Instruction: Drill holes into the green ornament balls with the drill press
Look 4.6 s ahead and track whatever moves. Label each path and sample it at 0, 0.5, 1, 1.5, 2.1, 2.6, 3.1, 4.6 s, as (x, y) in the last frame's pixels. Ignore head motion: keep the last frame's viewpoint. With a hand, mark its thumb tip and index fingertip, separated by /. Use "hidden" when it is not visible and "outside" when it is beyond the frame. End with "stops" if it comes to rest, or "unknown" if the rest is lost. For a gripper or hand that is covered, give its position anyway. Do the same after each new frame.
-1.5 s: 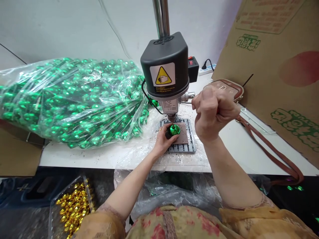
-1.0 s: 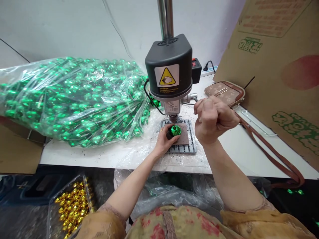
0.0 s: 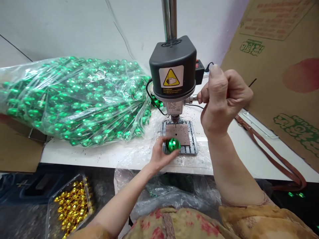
drill press feed lever: (198, 98) (198, 99) (198, 99) (200, 100) (201, 98) (201, 99) (200, 100) (200, 104)
shiny green ornament ball: hidden hidden hidden (165, 127) (174, 128) (177, 130) stops
left hand: (177, 150)/(171, 140) (147, 137)/(149, 132) (152, 111)/(150, 110) (164, 126)/(159, 122) (175, 131)/(171, 123) (181, 135)/(175, 126) stops
right hand: (214, 66)/(216, 97) (215, 72)/(217, 100) (215, 76)/(214, 104) (216, 79)/(212, 108) (216, 81)/(212, 109) (215, 80)/(211, 108) (215, 77)/(210, 107) (205, 112)/(210, 129)

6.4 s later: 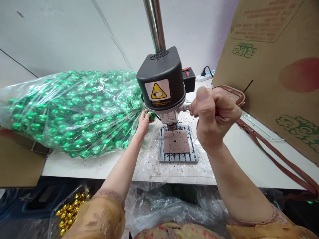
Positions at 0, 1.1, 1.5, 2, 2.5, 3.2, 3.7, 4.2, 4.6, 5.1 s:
shiny green ornament ball: (151, 116) (160, 140) (167, 138) (172, 137) (174, 138) (176, 138) (176, 138) (176, 138) (175, 139) hidden
left hand: (152, 111)/(150, 110) (154, 134)/(158, 132) (170, 139)/(165, 132) (176, 141)/(171, 131) (179, 142)/(173, 131) (181, 143)/(174, 132) (181, 143)/(174, 132) (180, 143)/(175, 132) (179, 142)/(172, 133) (175, 201)/(176, 187)
right hand: (200, 92)/(202, 118) (201, 94)/(202, 119) (203, 95)/(205, 119) (202, 97)/(205, 121) (201, 96)/(203, 119) (202, 107)/(206, 127) (201, 118)/(208, 134) (198, 124)/(207, 140) (198, 81)/(207, 110) (201, 78)/(209, 108)

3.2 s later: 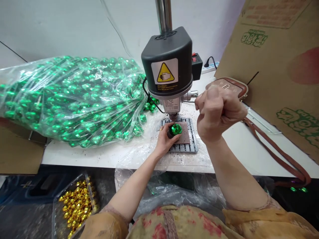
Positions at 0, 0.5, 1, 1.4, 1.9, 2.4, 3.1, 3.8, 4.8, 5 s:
shiny green ornament ball: hidden hidden hidden hidden hidden (153, 104) (167, 128) (175, 129) stops
left hand: (181, 134)/(175, 123) (180, 133)/(175, 123) (180, 134)/(175, 123) (179, 133)/(172, 124) (174, 187)/(175, 174) (157, 107)/(156, 104) (169, 130)/(164, 122) (180, 133)/(174, 123) stops
right hand: (211, 90)/(211, 114) (208, 103)/(212, 122) (203, 111)/(210, 128) (209, 60)/(214, 95) (214, 56)/(218, 93) (212, 63)/(213, 95) (213, 65)/(216, 97) (211, 66)/(213, 99) (210, 98)/(212, 119) (208, 103)/(212, 121)

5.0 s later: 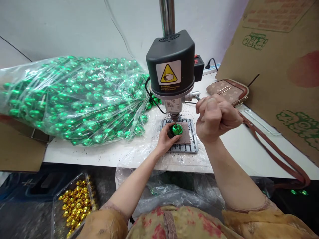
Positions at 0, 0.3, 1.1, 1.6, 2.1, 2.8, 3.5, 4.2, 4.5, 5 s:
drill press feed lever: (198, 98) (198, 100) (197, 95) (195, 95) (195, 91) (196, 94) (198, 95) (197, 98) stops
shiny green ornament ball: (177, 130) (177, 130) (171, 135) hidden hidden hidden hidden hidden hidden hidden
shiny green ornament ball: hidden hidden hidden hidden (151, 103) (166, 128) (175, 128) (177, 129) stops
left hand: (182, 134)/(176, 123) (182, 135)/(175, 124) (177, 140)/(171, 130) (154, 127)/(158, 123) (156, 104)/(154, 102) (168, 127)/(168, 122) (177, 130)/(173, 122) (181, 134)/(175, 125) stops
right hand: (209, 103)/(213, 121) (207, 107)/(211, 125) (214, 55)/(216, 89) (214, 59)/(216, 92) (214, 62)/(212, 95) (215, 64)/(214, 95) (215, 64)/(215, 95) (212, 85)/(214, 111) (212, 94)/(214, 118) (207, 105)/(213, 124)

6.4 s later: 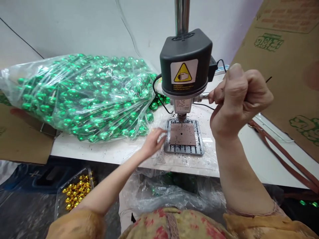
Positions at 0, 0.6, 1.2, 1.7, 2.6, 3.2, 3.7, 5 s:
shiny green ornament ball: hidden (156, 105) (176, 128) (180, 127) (183, 130) (183, 130) (183, 130) (179, 183)
left hand: (166, 136)/(168, 134) (159, 106)/(156, 102) (178, 129)/(173, 123) (183, 132)/(177, 122) (187, 133)/(180, 125) (185, 134)/(179, 126) (186, 134)/(179, 126) (184, 197)/(183, 183)
right hand: (235, 68)/(232, 104) (233, 75)/(229, 108) (232, 77)/(231, 107) (233, 81)/(227, 110) (233, 77)/(226, 109) (229, 79)/(228, 109) (226, 100)/(226, 123) (233, 70)/(230, 100)

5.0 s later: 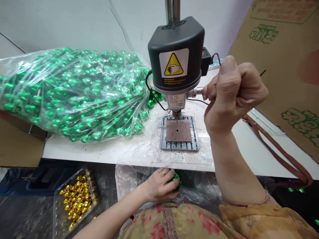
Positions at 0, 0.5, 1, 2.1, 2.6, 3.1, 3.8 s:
left hand: (180, 192)/(179, 180) (153, 104)/(154, 103) unknown
right hand: (227, 60)/(223, 95) (227, 65)/(223, 100) (225, 69)/(223, 102) (228, 68)/(219, 102) (225, 67)/(220, 102) (223, 88)/(221, 113) (215, 101)/(218, 121)

